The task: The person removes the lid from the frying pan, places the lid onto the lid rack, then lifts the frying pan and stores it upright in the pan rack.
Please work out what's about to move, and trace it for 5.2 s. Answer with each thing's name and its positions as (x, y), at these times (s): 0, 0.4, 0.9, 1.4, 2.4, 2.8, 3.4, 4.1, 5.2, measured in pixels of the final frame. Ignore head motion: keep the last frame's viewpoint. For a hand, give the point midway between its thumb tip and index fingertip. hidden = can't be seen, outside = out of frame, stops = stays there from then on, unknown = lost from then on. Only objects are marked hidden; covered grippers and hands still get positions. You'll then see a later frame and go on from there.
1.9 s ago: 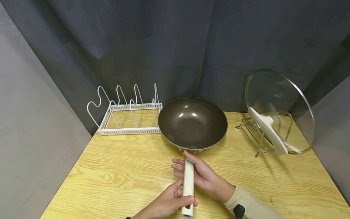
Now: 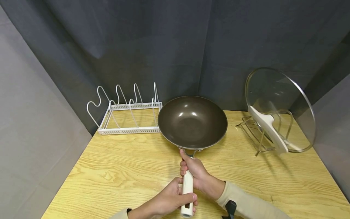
white frying pan with dark interior: (192, 123) (192, 123) (193, 123) (194, 124) (197, 117) (198, 112) (198, 101) (191, 92) (172, 77)
left hand: (199, 187) (198, 187) (198, 188) (198, 189) (199, 188) (200, 185) (197, 181) (192, 172) (180, 161)
right hand: (188, 154) (186, 157) (187, 158) (188, 159) (189, 154) (190, 151) (188, 143) (182, 134) (169, 122)

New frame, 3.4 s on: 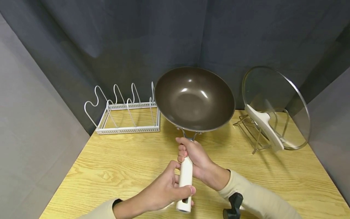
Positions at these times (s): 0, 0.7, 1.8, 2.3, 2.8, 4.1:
white frying pan with dark interior: (195, 100) (188, 91) (169, 76) (163, 70) (152, 64) (134, 55)
left hand: (194, 179) (189, 170) (177, 159) (174, 157) (169, 156) (157, 148)
right hand: (186, 142) (180, 133) (167, 121) (163, 118) (157, 116) (145, 112)

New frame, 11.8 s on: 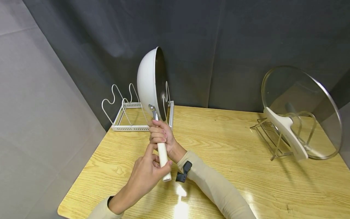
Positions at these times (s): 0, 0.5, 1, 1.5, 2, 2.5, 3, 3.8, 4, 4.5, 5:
white frying pan with dark interior: (153, 85) (153, 86) (153, 87) (154, 88) (154, 90) (155, 91) stops
right hand: (163, 124) (163, 124) (163, 126) (164, 127) (165, 128) (165, 128) (165, 129) (165, 131) stops

